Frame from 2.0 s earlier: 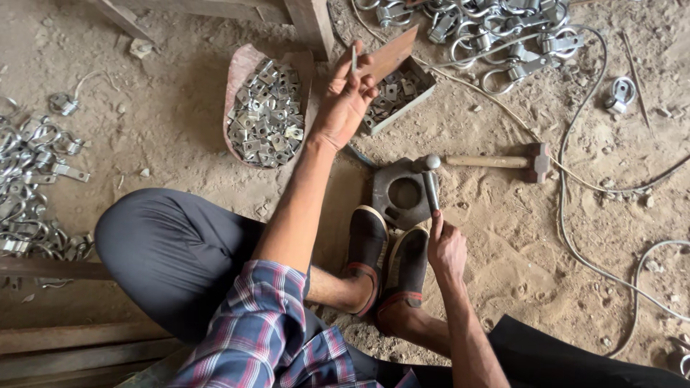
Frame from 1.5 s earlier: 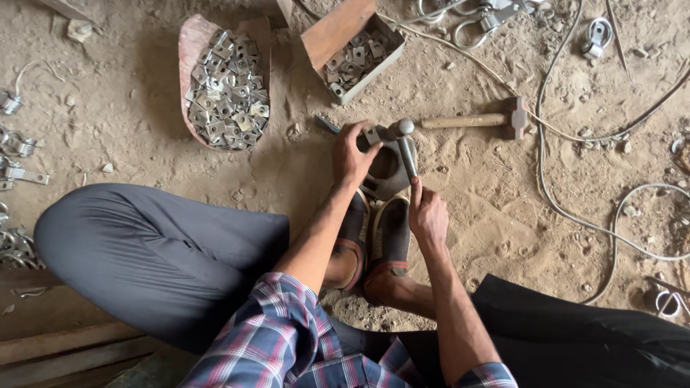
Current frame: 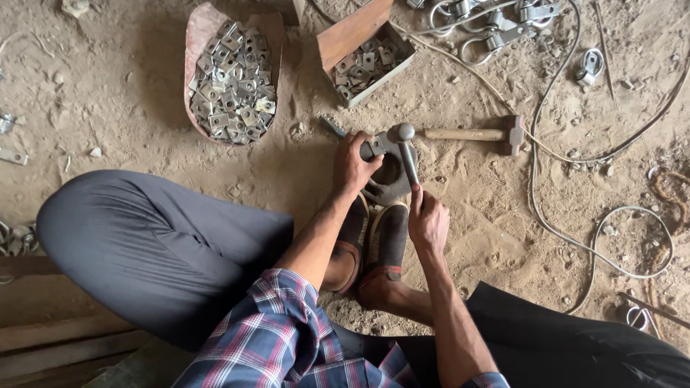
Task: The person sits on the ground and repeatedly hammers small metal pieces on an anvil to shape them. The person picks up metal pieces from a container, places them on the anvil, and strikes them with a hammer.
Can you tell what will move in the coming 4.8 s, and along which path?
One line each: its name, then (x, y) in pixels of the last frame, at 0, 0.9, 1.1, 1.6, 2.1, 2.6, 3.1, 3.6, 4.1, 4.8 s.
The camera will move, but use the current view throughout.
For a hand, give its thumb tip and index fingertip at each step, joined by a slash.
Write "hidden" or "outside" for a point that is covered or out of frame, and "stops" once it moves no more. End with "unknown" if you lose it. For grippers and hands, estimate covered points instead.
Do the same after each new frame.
left hand: (381, 156)/(370, 138) (381, 155)/(371, 138) (382, 159)/(371, 133) (384, 158)/(374, 137) (383, 156)/(374, 135) (384, 155)/(380, 130) (383, 155)/(375, 134) (376, 152)/(380, 133) (376, 151)/(350, 121) (377, 151)/(347, 134)

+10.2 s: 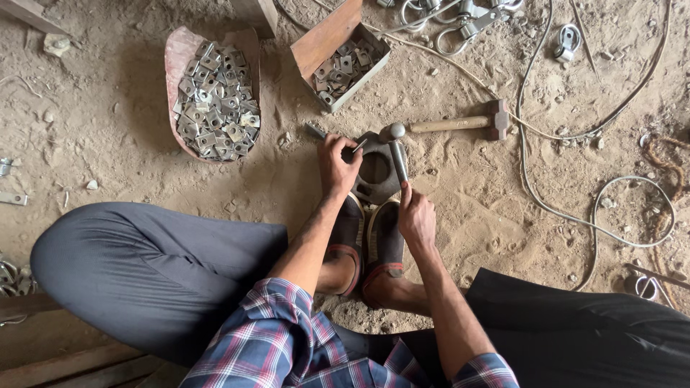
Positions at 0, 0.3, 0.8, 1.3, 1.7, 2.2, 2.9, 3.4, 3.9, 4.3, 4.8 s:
ball-peen hammer with steel handle: (399, 157) (398, 157) (399, 156) (397, 156) (398, 157) (398, 156) (396, 157) (378, 156) (373, 160) (378, 158) (380, 148)
left hand: (361, 151)/(352, 149) (361, 153)/(352, 150) (367, 159)/(356, 147) (366, 163)/(364, 123) (365, 158)/(357, 143) (374, 156)/(357, 134) (366, 156)/(346, 128) (334, 150)/(322, 125) (333, 150)/(336, 136) (333, 155)/(341, 146) (326, 158)/(332, 148)
right hand: (407, 184)/(404, 207) (407, 184)/(405, 207) (406, 183)/(404, 206) (405, 183)/(405, 208) (406, 183)/(404, 207) (407, 185)/(405, 207) (407, 184)/(405, 209) (391, 183)/(394, 199) (385, 183)/(394, 202) (387, 186)/(398, 199) (396, 177)/(397, 200)

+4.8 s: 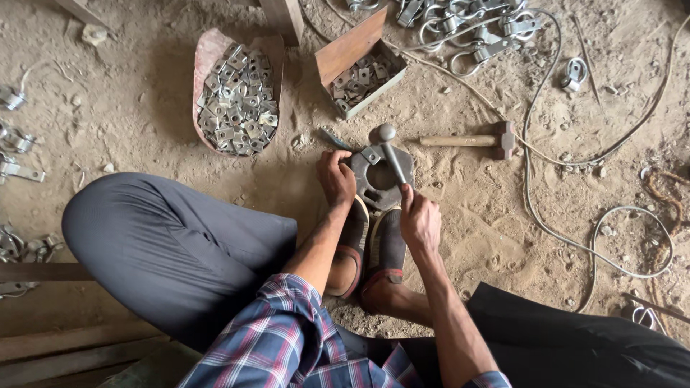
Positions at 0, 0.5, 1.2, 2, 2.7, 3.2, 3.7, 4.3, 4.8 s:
ball-peen hammer with steel handle: (394, 160) (382, 170) (385, 171) (393, 161) (392, 173) (397, 171) (395, 168) (395, 168) (404, 171)
left hand: (341, 164)/(347, 155) (342, 163)/(347, 153) (346, 162)/(349, 149) (373, 164)/(357, 142) (370, 164)/(358, 147) (371, 165)/(358, 146) (372, 164)/(360, 145) (372, 164)/(360, 147) (374, 167)/(366, 144)

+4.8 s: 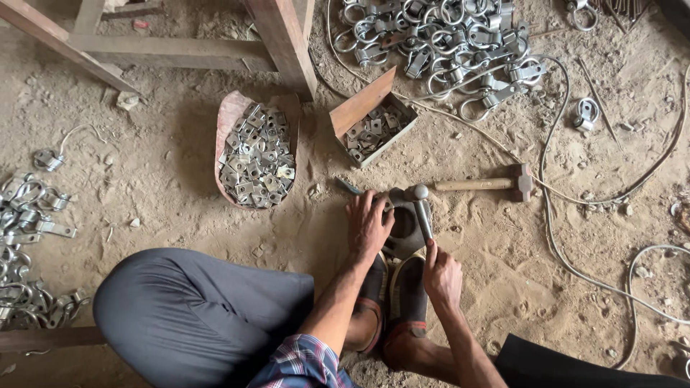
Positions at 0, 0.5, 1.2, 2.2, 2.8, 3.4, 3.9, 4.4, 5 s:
ball-peen hammer with steel handle: (423, 214) (423, 216) (428, 214) (420, 207) (419, 207) (390, 220) (414, 214) (416, 217) (415, 211)
small metal plate with a hole: (387, 204) hidden hidden (373, 205) (368, 209) (368, 209) (377, 206) (393, 200) (386, 194)
left hand: (393, 212)/(384, 191) (390, 206)/(386, 197) (372, 202)/(371, 200) (378, 204)/(361, 200) (354, 200)/(350, 192) (351, 210)/(350, 198) (385, 214)/(373, 197) (398, 211)/(385, 192) (396, 208)/(382, 185)
right hand: (431, 241)/(431, 262) (434, 245)/(431, 269) (436, 238)/(430, 253) (429, 232)/(427, 256) (430, 234)/(430, 259) (404, 244)/(410, 261) (425, 239)/(426, 262) (427, 242)/(427, 263) (426, 236)/(427, 257)

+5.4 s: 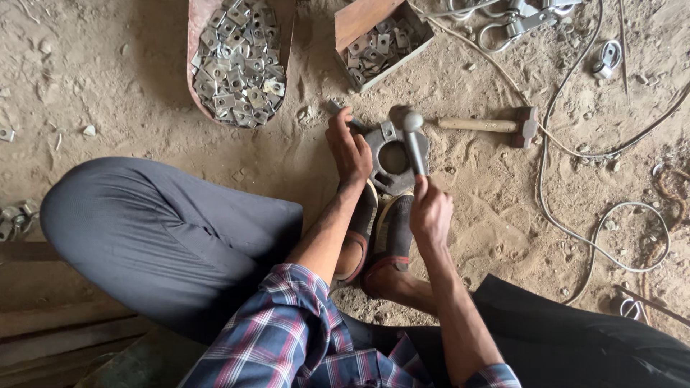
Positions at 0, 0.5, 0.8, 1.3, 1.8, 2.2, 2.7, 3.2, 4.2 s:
small metal plate with a hole: (388, 130) (388, 130) (384, 124) (395, 131) (392, 134) (387, 134) (401, 138) (398, 139) (392, 141)
left hand: (354, 138)/(350, 110) (372, 139)/(365, 114) (391, 140)/(383, 114) (394, 139)/(385, 122) (394, 146)/(382, 122) (389, 145)/(379, 125) (401, 151)/(392, 132) (392, 149)/(384, 138) (387, 152)/(382, 134)
right hand: (421, 180)/(417, 194) (424, 181)/(413, 206) (422, 183)/(415, 203) (429, 186)/(420, 206) (429, 188)/(420, 209) (426, 185)/(420, 209) (427, 188)/(428, 203) (429, 186)/(427, 210) (426, 188)/(420, 208)

